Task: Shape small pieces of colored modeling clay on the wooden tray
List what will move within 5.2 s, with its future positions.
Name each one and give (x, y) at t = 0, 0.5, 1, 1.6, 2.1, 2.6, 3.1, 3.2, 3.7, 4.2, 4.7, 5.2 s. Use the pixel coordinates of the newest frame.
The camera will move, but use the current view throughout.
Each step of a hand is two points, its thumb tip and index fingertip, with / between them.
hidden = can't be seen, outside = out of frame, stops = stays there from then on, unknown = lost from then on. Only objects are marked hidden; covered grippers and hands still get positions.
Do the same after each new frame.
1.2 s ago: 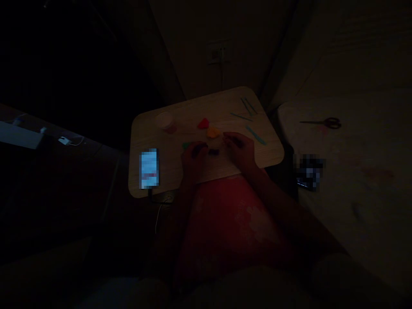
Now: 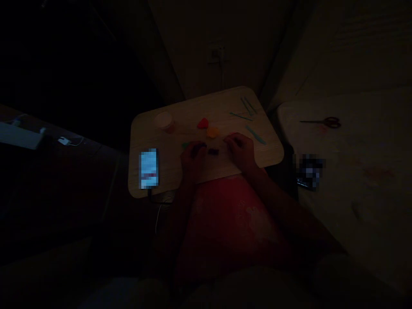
left hand: (205, 147)/(203, 145) (205, 147)/(202, 144) (206, 147)/(203, 144) (206, 147)/(203, 144) (205, 148)/(202, 146) (216, 154)/(211, 149) (213, 154)/(211, 151) (213, 154)/(212, 151) (214, 153)/(210, 147) (208, 148)/(206, 146) (204, 147)/(203, 140) (210, 150)/(209, 150)
right hand: (225, 138)/(225, 143) (227, 137)/(223, 135) (221, 143)/(226, 142) (232, 133)/(230, 147) (226, 139)/(222, 138) (223, 142)/(221, 140) (216, 150)/(215, 149) (216, 150)/(214, 150) (216, 150)/(214, 146) (218, 146)/(214, 144) (216, 147)/(213, 141) (211, 157)/(210, 149)

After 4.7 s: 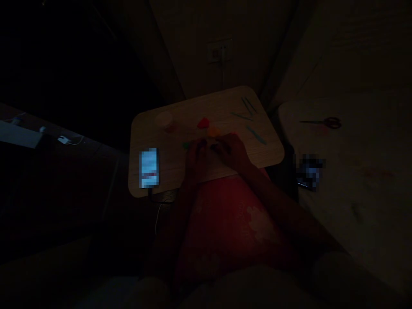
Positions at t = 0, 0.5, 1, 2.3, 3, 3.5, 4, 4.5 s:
left hand: (205, 147)/(204, 139) (211, 150)/(209, 149) (216, 155)/(213, 147) (210, 150)/(207, 148) stops
right hand: (217, 147)/(213, 141) (211, 156)/(211, 148) (214, 153)/(211, 152) (227, 139)/(221, 138) (227, 138)/(222, 142) (225, 141)/(222, 142) (227, 140)/(221, 136) (227, 138)/(223, 137)

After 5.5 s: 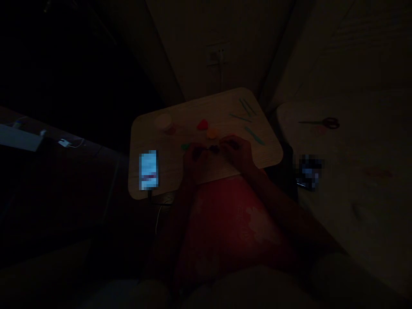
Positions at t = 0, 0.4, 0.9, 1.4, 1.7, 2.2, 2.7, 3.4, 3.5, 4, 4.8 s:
right hand: (222, 143)/(220, 142) (224, 141)/(221, 143) (222, 143)/(220, 138) (221, 145)/(224, 144) (226, 138)/(230, 150) (229, 137)/(222, 134) (223, 142)/(224, 145) (222, 143)/(220, 140) (221, 144)/(220, 143) (226, 140)/(224, 146) (225, 140)/(225, 150)

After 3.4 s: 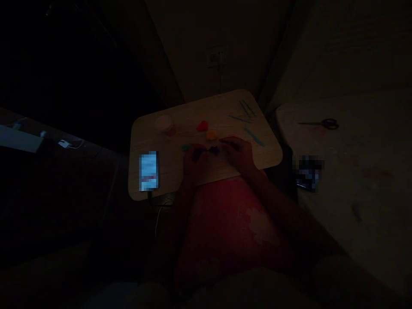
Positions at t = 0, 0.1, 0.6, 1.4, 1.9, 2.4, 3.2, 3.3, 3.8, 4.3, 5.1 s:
right hand: (222, 145)/(220, 142) (221, 145)/(220, 144) (225, 141)/(224, 147) (225, 141)/(225, 151) (225, 143)/(220, 140) (224, 142)/(220, 147) (224, 142)/(220, 141) (224, 142)/(220, 140) (221, 145)/(220, 144) (226, 140)/(221, 146) (222, 143)/(223, 148)

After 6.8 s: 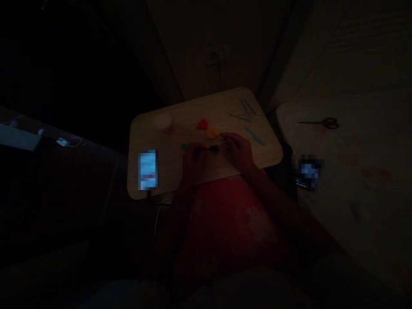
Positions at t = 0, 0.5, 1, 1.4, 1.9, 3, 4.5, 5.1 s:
left hand: (207, 150)/(204, 148) (207, 151)/(203, 149) (206, 151)/(204, 149) (207, 151)/(204, 149) (206, 151)/(204, 148) (206, 151)/(203, 149) (218, 154)/(212, 146) (210, 154)/(210, 148)
right hand: (227, 140)/(220, 137) (219, 145)/(222, 144) (223, 142)/(221, 140) (223, 141)/(221, 143) (221, 144)/(225, 143) (220, 145)/(230, 146) (226, 143)/(220, 138) (219, 147)/(216, 144)

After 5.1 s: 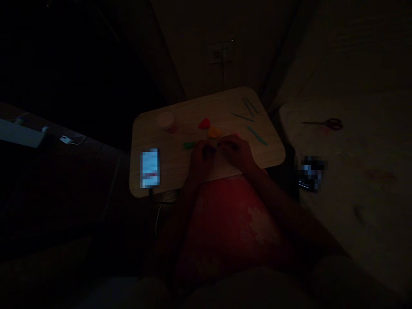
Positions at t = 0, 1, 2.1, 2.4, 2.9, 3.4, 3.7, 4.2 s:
left hand: (211, 153)/(212, 147) (213, 154)/(211, 148) (212, 153)/(208, 146) (212, 151)/(211, 145) (205, 151)/(202, 148) (214, 149)/(210, 153) (218, 152)/(210, 158) (216, 153)/(211, 160)
right hand: (221, 146)/(218, 143) (219, 149)/(214, 147) (218, 149)/(216, 148) (220, 147)/(216, 147) (221, 147)/(217, 146) (217, 152)/(214, 142) (215, 154)/(212, 151) (215, 158)/(211, 154)

